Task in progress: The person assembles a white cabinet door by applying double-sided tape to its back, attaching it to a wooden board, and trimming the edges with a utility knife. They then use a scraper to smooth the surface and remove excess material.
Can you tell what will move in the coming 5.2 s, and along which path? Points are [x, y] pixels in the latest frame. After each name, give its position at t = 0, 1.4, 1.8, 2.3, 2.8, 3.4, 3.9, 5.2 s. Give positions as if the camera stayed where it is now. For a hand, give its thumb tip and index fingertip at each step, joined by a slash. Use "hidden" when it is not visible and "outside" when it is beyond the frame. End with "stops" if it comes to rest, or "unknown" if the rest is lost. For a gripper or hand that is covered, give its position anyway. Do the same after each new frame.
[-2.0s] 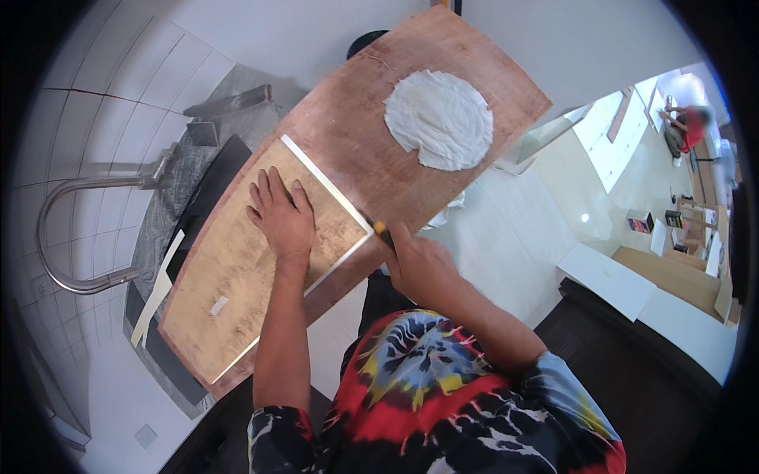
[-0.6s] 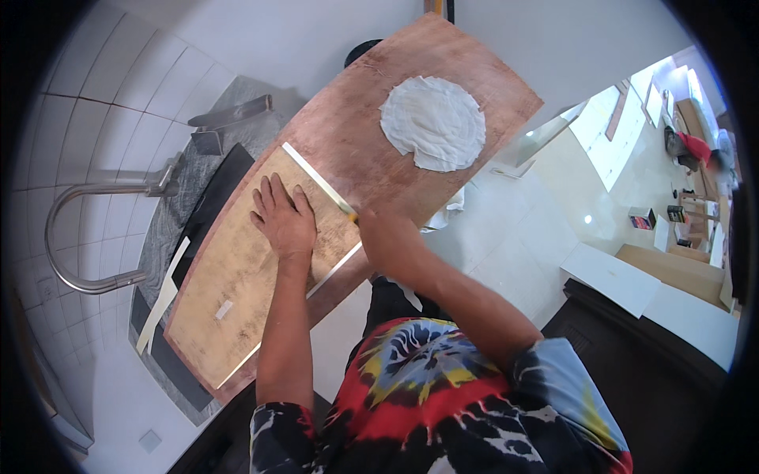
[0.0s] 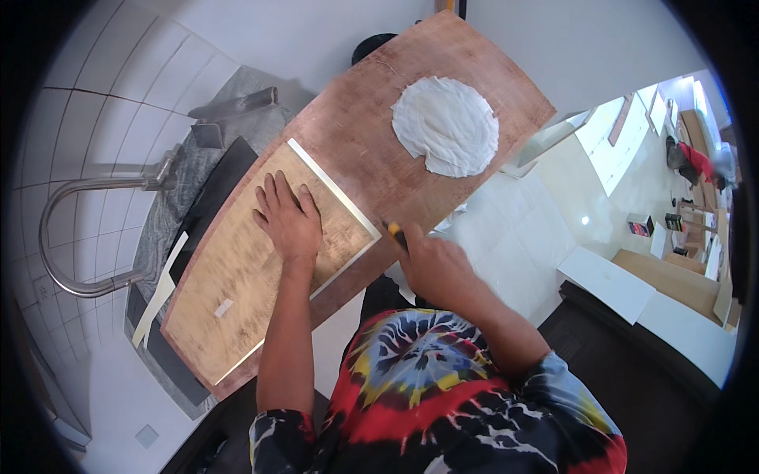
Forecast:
yellow and black utility knife: [396, 233] [397, 253] [399, 206] [358, 213] [381, 242] [388, 174] [390, 149] [382, 208]
short white laminate strip: [336, 187] [336, 187] [336, 187] [336, 187] [336, 187] [355, 178] [352, 158] [151, 283]
right hand: [399, 250]/[408, 239] [402, 266]/[407, 257] [400, 220]/[409, 212] [378, 232]/[378, 222] [401, 266]/[400, 256] [377, 200]/[396, 179] [392, 174]/[397, 153] [373, 225]/[381, 217]

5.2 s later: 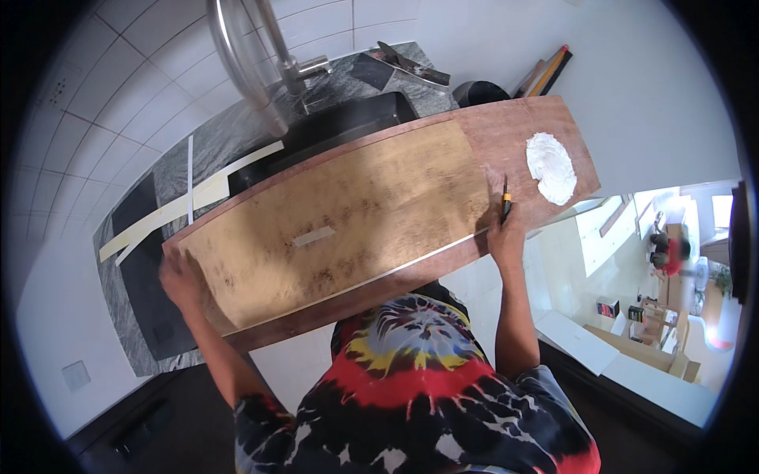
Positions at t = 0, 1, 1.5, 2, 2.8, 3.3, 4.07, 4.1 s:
white laminated wooden door panel: [344, 225] [361, 228] [386, 257] [391, 246] [395, 256] [376, 258] [400, 238] [400, 238]
yellow and black utility knife: [506, 203] [547, 217] [549, 192] [529, 199] [531, 191] [437, 136] [459, 142] [459, 142]
metal hand plane: [413, 68] [413, 68] [413, 68] [413, 68] [413, 68] [413, 68] [444, 78] [440, 91]
left hand: [183, 252]/[170, 247] [172, 361]/[175, 352] [196, 365]/[191, 358] [207, 393]/[190, 361] [271, 356]/[276, 349] [337, 333]/[331, 328] [345, 277]/[332, 249] [355, 261]/[343, 229]
right hand: [494, 213]/[502, 209] [550, 207]/[550, 202] [557, 184]/[559, 171] [552, 170]/[551, 158] [531, 195]/[530, 185] [438, 138]/[428, 120] [443, 108]/[457, 92] [445, 129]/[462, 108]

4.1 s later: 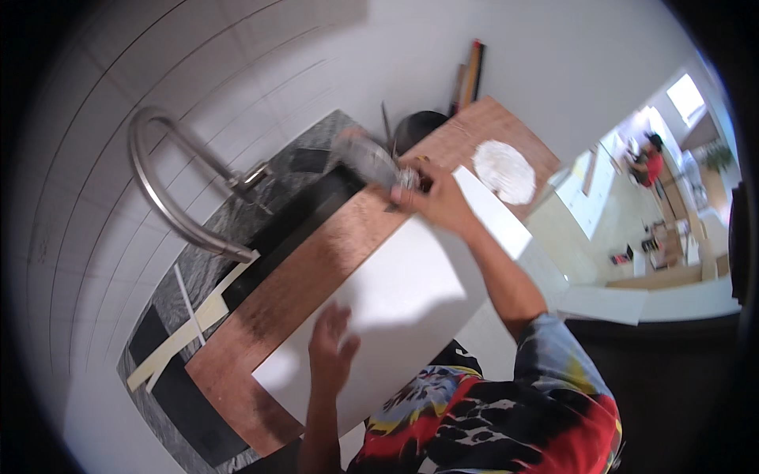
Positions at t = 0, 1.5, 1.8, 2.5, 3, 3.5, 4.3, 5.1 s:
metal hand plane: [377, 164] [456, 423] [442, 417] [510, 307] [539, 247] [488, 309] [367, 417] [377, 417]
left hand: [357, 338]/[339, 311] [452, 399]/[453, 374] [411, 364]/[421, 345] [375, 344]/[377, 312] [380, 366]/[387, 323] [389, 355]/[396, 319] [396, 348]/[397, 311] [404, 348]/[402, 307]
right hand: [395, 195]/[406, 166] [436, 419]/[446, 401] [436, 408]/[434, 401] [508, 291]/[501, 288] [539, 231]/[540, 241] [489, 287]/[499, 293] [357, 403]/[382, 397] [366, 400]/[386, 394]

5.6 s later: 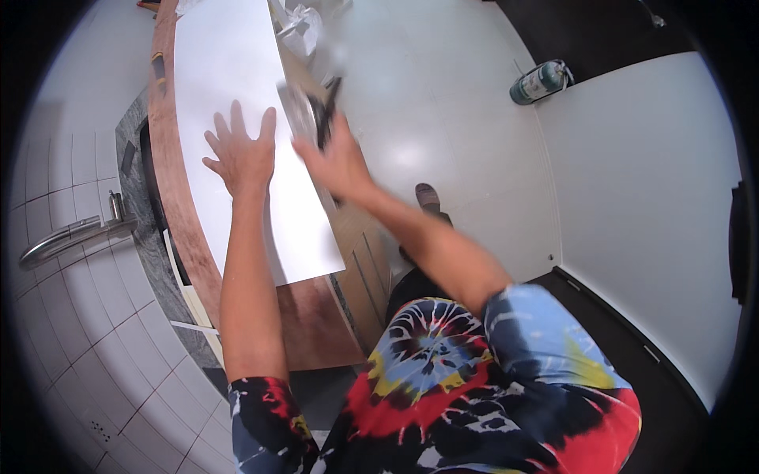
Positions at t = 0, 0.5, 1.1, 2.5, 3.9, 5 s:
metal hand plane: [308, 128] [328, 200] [295, 98] [403, 251] [384, 266] [395, 326]
clump of white shavings: hidden hidden hidden [443, 217] [400, 235] [452, 238]
left hand: [273, 112]/[233, 104] [271, 111]/[231, 104] [267, 111]/[228, 105] [331, 201]/[351, 178] [314, 218]/[319, 189] [299, 300]/[320, 269]
right hand: [299, 144]/[325, 111] [319, 221]/[342, 184] [282, 106]/[312, 82] [448, 246]/[446, 221] [416, 231]/[406, 226] [453, 241]/[436, 216]

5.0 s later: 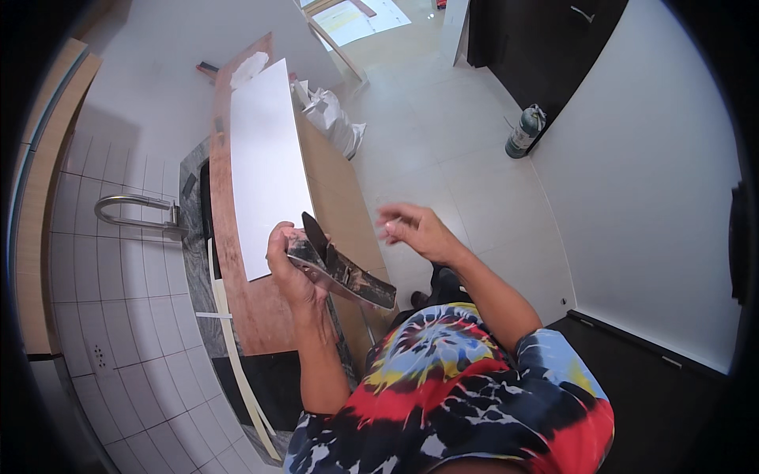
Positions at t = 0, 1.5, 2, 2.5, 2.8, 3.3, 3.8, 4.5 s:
metal hand plane: [338, 273] [296, 59] [297, 73] [300, 114] [300, 148] [326, 238] [315, 209] [305, 166]
left hand: [277, 233]/[293, 225] [303, 181]/[271, 168] [302, 179]/[271, 165] [295, 161]/[268, 154] unknown
right hand: [385, 225]/[380, 215] [286, 58]/[297, 63] [286, 73]/[298, 74] [291, 117]/[303, 114] [293, 153]/[307, 146] [318, 254]/[336, 235] [310, 222]/[325, 203] [297, 176]/[310, 164]

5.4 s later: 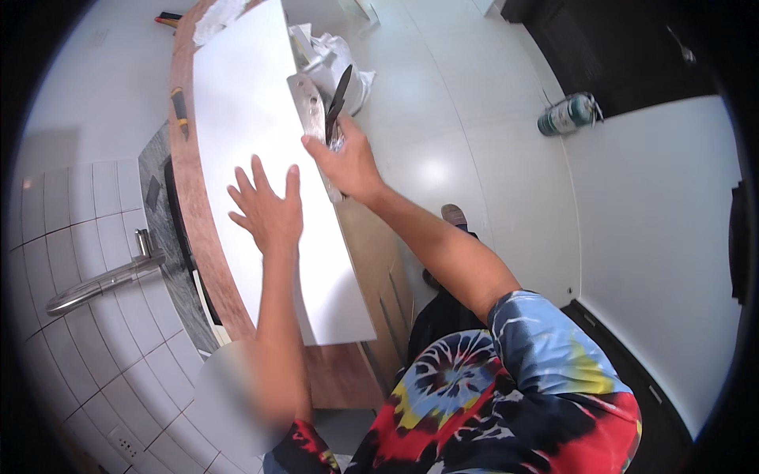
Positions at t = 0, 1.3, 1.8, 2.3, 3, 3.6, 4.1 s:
metal hand plane: [317, 130] [305, 66] [329, 41] [289, 5] [295, 54] [363, 242] [320, 120]
left hand: [295, 172]/[252, 162] [310, 183]/[261, 165] [291, 176]/[249, 163] [304, 161]/[247, 149] [298, 146]/[246, 137] [290, 136]/[240, 134] [328, 255]/[284, 233]
right hand: [308, 141]/[321, 125] [291, 70]/[307, 62] [317, 34]/[325, 41] [274, 4]/[287, 10] [282, 56]/[301, 54] [350, 260]/[365, 228] [309, 125]/[325, 118]

